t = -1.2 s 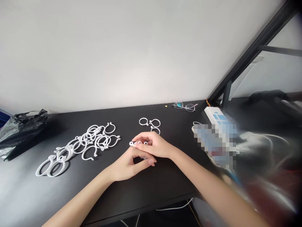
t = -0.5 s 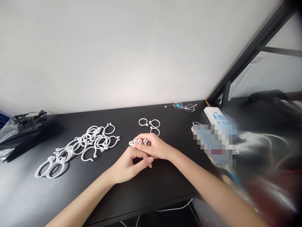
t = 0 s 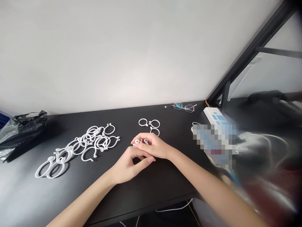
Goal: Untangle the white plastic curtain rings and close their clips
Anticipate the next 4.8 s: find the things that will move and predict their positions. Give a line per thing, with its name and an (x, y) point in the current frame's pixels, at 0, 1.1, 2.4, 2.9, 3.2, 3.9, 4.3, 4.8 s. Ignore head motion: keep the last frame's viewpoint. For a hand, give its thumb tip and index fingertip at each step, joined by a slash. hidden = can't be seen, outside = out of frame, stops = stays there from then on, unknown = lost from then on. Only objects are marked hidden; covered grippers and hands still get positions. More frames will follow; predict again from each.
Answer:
bunch of white curtain rings: (141, 143) (140, 146) (141, 148) (142, 149) (142, 150) (142, 148) stops
left hand: (152, 158)/(156, 162) (154, 162)/(158, 163) (156, 168)/(158, 172) (155, 166)/(157, 163) (154, 163)/(155, 160) (151, 155)/(155, 160) (147, 148)/(152, 157) (147, 147)/(152, 147)

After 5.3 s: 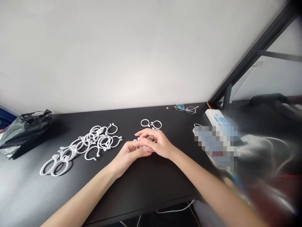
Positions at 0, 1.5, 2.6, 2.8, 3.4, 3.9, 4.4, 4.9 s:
bunch of white curtain rings: (141, 143) (121, 130) (116, 131) (117, 133) (112, 133) stops
small cluster of white curtain rings: (157, 125) hidden (158, 132) (154, 131) (142, 137) (132, 135) (136, 139) (129, 137)
white plastic curtain ring: hidden (157, 147) (157, 147) (157, 147) (157, 147) (155, 145) (142, 142) (131, 137)
left hand: (150, 148)/(155, 148) (135, 137)/(136, 131) (116, 130)/(118, 126) (120, 129)/(121, 127) (143, 140)/(141, 141) (136, 133)/(140, 133) (141, 140)/(146, 143) (131, 130)/(138, 133)
right hand: (141, 140)/(138, 143) (149, 127)/(150, 129) (159, 133)/(158, 131) (156, 129)/(155, 129) (145, 141)/(142, 140) (154, 142)/(157, 143) (143, 137)/(142, 140) (146, 133)/(145, 128)

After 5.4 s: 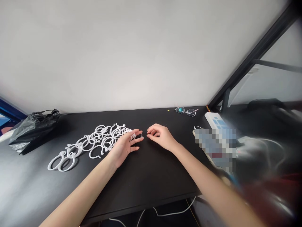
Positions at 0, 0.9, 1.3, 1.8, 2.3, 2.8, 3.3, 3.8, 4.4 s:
small cluster of white curtain rings: (132, 136) (125, 130) (136, 137) (143, 137) (146, 140) (146, 143) (146, 145) stops
white plastic curtain ring: (149, 132) (145, 131) (138, 139) (146, 135) hidden hidden hidden hidden hidden
left hand: (135, 130)/(139, 129) (131, 127)/(135, 126) (141, 134)/(143, 138) (150, 144)/(156, 149) (152, 145)/(156, 152) (152, 147)/(157, 151) (151, 154)/(159, 148) (148, 140)/(157, 149) (152, 148)/(156, 158)
right hand: (148, 135)/(149, 134) (146, 135)/(147, 137) (148, 135)/(141, 134) (141, 139)/(144, 145) (142, 138)/(136, 139) (143, 136)/(135, 140) (143, 135)/(136, 138) (142, 135)/(135, 138) (140, 143)/(133, 143)

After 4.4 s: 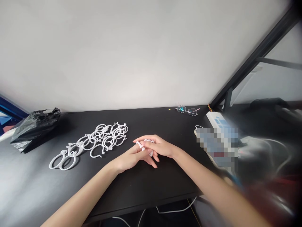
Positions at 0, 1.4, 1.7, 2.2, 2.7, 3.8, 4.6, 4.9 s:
left hand: (153, 148)/(157, 158) (154, 149)/(156, 166) (155, 151)/(157, 167) (154, 152)/(157, 166) (156, 157)/(156, 166) (157, 158)/(157, 166) (154, 146)/(154, 159) (154, 146)/(154, 158)
right hand: (141, 143)/(134, 144) (140, 142)/(136, 147) (139, 143)/(136, 149) (138, 143)/(136, 149) (138, 144)/(136, 149) (138, 144)/(136, 149) (142, 139)/(142, 146) (141, 140)/(145, 147)

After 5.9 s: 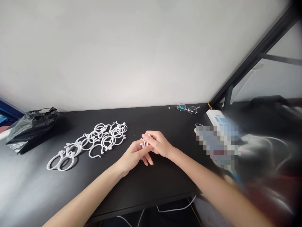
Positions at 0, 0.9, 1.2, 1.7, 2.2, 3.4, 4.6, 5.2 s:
left hand: (155, 145)/(156, 151) (154, 146)/(150, 144) (153, 146)/(151, 142) (151, 144)/(149, 142) (151, 144)/(149, 143) (153, 148)/(150, 146) stops
right hand: (142, 135)/(148, 145) (144, 133)/(152, 143) (145, 132)/(152, 143) (145, 133)/(155, 141) (144, 133)/(154, 141) (144, 138)/(149, 146) stops

